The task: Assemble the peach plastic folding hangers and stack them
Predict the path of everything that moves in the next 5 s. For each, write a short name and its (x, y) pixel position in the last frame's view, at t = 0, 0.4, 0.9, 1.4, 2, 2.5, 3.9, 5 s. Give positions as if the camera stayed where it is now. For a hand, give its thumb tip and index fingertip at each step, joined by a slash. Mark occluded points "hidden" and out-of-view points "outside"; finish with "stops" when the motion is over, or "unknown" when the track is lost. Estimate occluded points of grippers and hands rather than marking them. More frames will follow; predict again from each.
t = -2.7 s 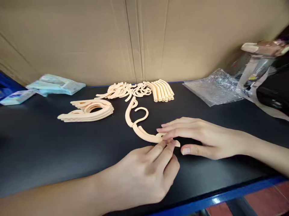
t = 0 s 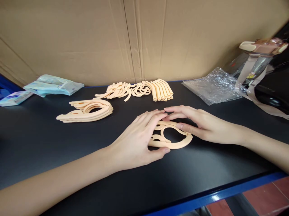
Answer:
peach folding hanger: (169, 135) (167, 131) (166, 132) (163, 131) (161, 125) (104, 90) (86, 106) (87, 105)
left hand: (167, 147)/(171, 117) (166, 144)/(166, 116) (165, 144)/(167, 118) (165, 144)/(165, 117) (163, 137)/(161, 113) (109, 102)/(103, 75) (87, 111)/(90, 95) (82, 113)/(84, 88)
right hand: (177, 127)/(163, 118) (175, 142)/(168, 132) (176, 151)/(162, 134) (176, 152)/(160, 134) (176, 135)/(165, 118) (174, 131)/(165, 120) (174, 133)/(164, 124) (173, 133)/(165, 123)

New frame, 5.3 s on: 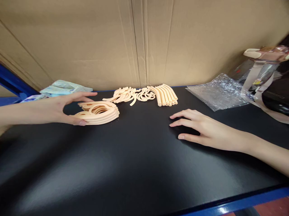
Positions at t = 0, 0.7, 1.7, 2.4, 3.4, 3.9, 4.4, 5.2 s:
peach notched hanger end piece: hidden hidden hidden hidden (161, 147) (166, 156) (168, 136) (165, 128)
peach notched hanger end piece: hidden hidden hidden (133, 98) (153, 122) (155, 125) (157, 138) (161, 142)
left hand: (92, 118)/(94, 93) (86, 121)/(93, 92) (146, 125)/(142, 113) (147, 115)/(138, 113) (145, 115)/(156, 114) (146, 116)/(152, 113) (151, 118)/(155, 118) (157, 132)/(164, 124)
right hand: (179, 138)/(170, 129) (180, 138)/(171, 129) (178, 137)/(170, 129) (181, 138)/(169, 128) (181, 138)/(169, 127) (185, 186)/(162, 158) (179, 158)/(163, 138) (180, 135)/(166, 133)

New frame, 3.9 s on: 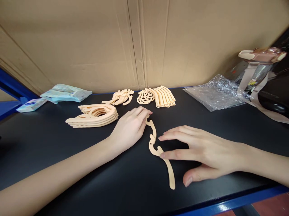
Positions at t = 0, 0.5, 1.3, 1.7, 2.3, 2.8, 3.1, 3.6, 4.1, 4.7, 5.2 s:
peach notched hanger end piece: (163, 157) (165, 137) (163, 129) (163, 133) (172, 123) (166, 132) (163, 134) (160, 136) stops
peach notched hanger end piece: (153, 127) (155, 139) (159, 143) (160, 142) (160, 141) (157, 134) (158, 134) (155, 135) stops
left hand: (144, 118)/(151, 115) (149, 120)/(153, 119) (155, 133)/(161, 125) (153, 123)/(158, 125) (145, 125)/(157, 134) (150, 129)/(160, 120) (156, 132)/(160, 120) (144, 113)/(147, 107) (148, 113)/(148, 105) stops
right hand: (182, 185)/(159, 158) (176, 158)/(160, 139) (177, 135)/(164, 134) (176, 135)/(165, 136) (176, 130)/(169, 124) (177, 147)/(168, 142) (177, 154)/(164, 145) (178, 153)/(163, 146) (176, 147)/(164, 141) stops

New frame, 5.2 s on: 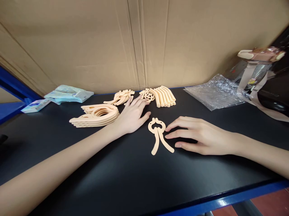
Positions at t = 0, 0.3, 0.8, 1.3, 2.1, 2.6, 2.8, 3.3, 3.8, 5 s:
peach hanger hook: hidden hidden hidden (145, 98) (149, 112) (146, 120) (146, 118) (146, 116) (146, 117) (147, 137)
peach curved hanger arm: hidden hidden hidden hidden hidden hidden hidden hidden (173, 97) (197, 115)
peach curved hanger arm: hidden hidden hidden hidden hidden hidden hidden hidden (175, 94) (198, 112)
left hand: (150, 112)/(149, 104) (150, 112)/(150, 103) (150, 113)/(149, 105) (149, 112)/(149, 102) (137, 123)/(150, 113) (135, 128)/(145, 129) (136, 127)/(145, 126) (137, 126)/(145, 125) (137, 127)/(145, 125) (149, 149)/(161, 131)
right hand: (177, 145)/(166, 140) (177, 146)/(166, 140) (177, 146)/(166, 140) (177, 146)/(166, 140) (184, 111)/(179, 106) (174, 105)/(169, 88) (174, 106)/(171, 90) (174, 107)/(172, 94) (175, 105)/(174, 102) (208, 117)/(213, 119)

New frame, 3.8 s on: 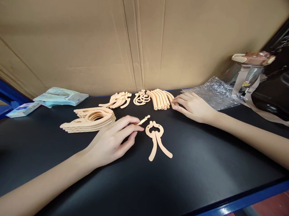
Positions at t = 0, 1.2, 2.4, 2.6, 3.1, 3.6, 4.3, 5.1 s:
peach notched hanger end piece: (159, 139) (160, 140) (167, 141) stops
peach notched hanger end piece: (154, 139) (153, 142) (156, 154) stops
peach hanger hook: (143, 121) (144, 142) (143, 146) (143, 146) (143, 146) (143, 146) (142, 145) (154, 128)
peach curved hanger arm: (171, 100) (195, 118) (154, 120) (155, 120) (154, 120) (154, 120) (152, 120) (152, 120)
peach curved hanger arm: (172, 97) (196, 115) (154, 116) (155, 116) (154, 116) (155, 116) (152, 116) (152, 116)
left hand: (133, 132)/(142, 130) (147, 155)/(159, 136) (146, 135)/(147, 122) (145, 134)/(146, 123) (144, 134)/(145, 122) (145, 133)/(145, 123) (148, 159)/(153, 139) (140, 136)/(144, 135)
right hand: (173, 108)/(172, 105) (205, 120)/(211, 122) (163, 120)/(164, 120) (163, 121)/(164, 120) (164, 120)/(164, 120) (164, 121)/(163, 120) (163, 138)/(155, 129) (164, 140)/(168, 135)

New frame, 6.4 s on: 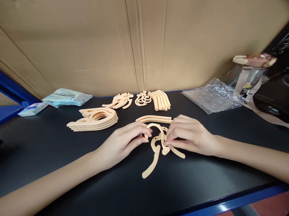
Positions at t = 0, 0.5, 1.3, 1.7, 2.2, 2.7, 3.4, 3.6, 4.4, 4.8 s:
peach hanger hook: (159, 129) (165, 121) (163, 119) (159, 121) (160, 124) (160, 125) (163, 125) (163, 127) (164, 125) (164, 129)
peach curved hanger arm: (153, 120) (153, 120) (153, 120) (151, 121) (151, 125) (153, 127) (153, 129) (154, 129) (141, 146) (134, 154)
left hand: (145, 138)/(151, 139) (152, 123)/(157, 124) (143, 125)/(143, 114) (141, 125)/(141, 123) (143, 128)/(144, 124) (145, 127)/(144, 129) (144, 123)/(143, 131) (151, 132)/(148, 131) (142, 119)/(146, 121) (153, 132)/(150, 130)
right hand: (166, 144)/(168, 144) (168, 135)/(160, 133) (167, 131)/(173, 131) (165, 126)/(158, 123) (163, 128)/(157, 125) (164, 129)/(159, 128) (167, 125)/(167, 127) (166, 126)/(168, 128) (169, 125)/(168, 126) (169, 128)/(170, 128)

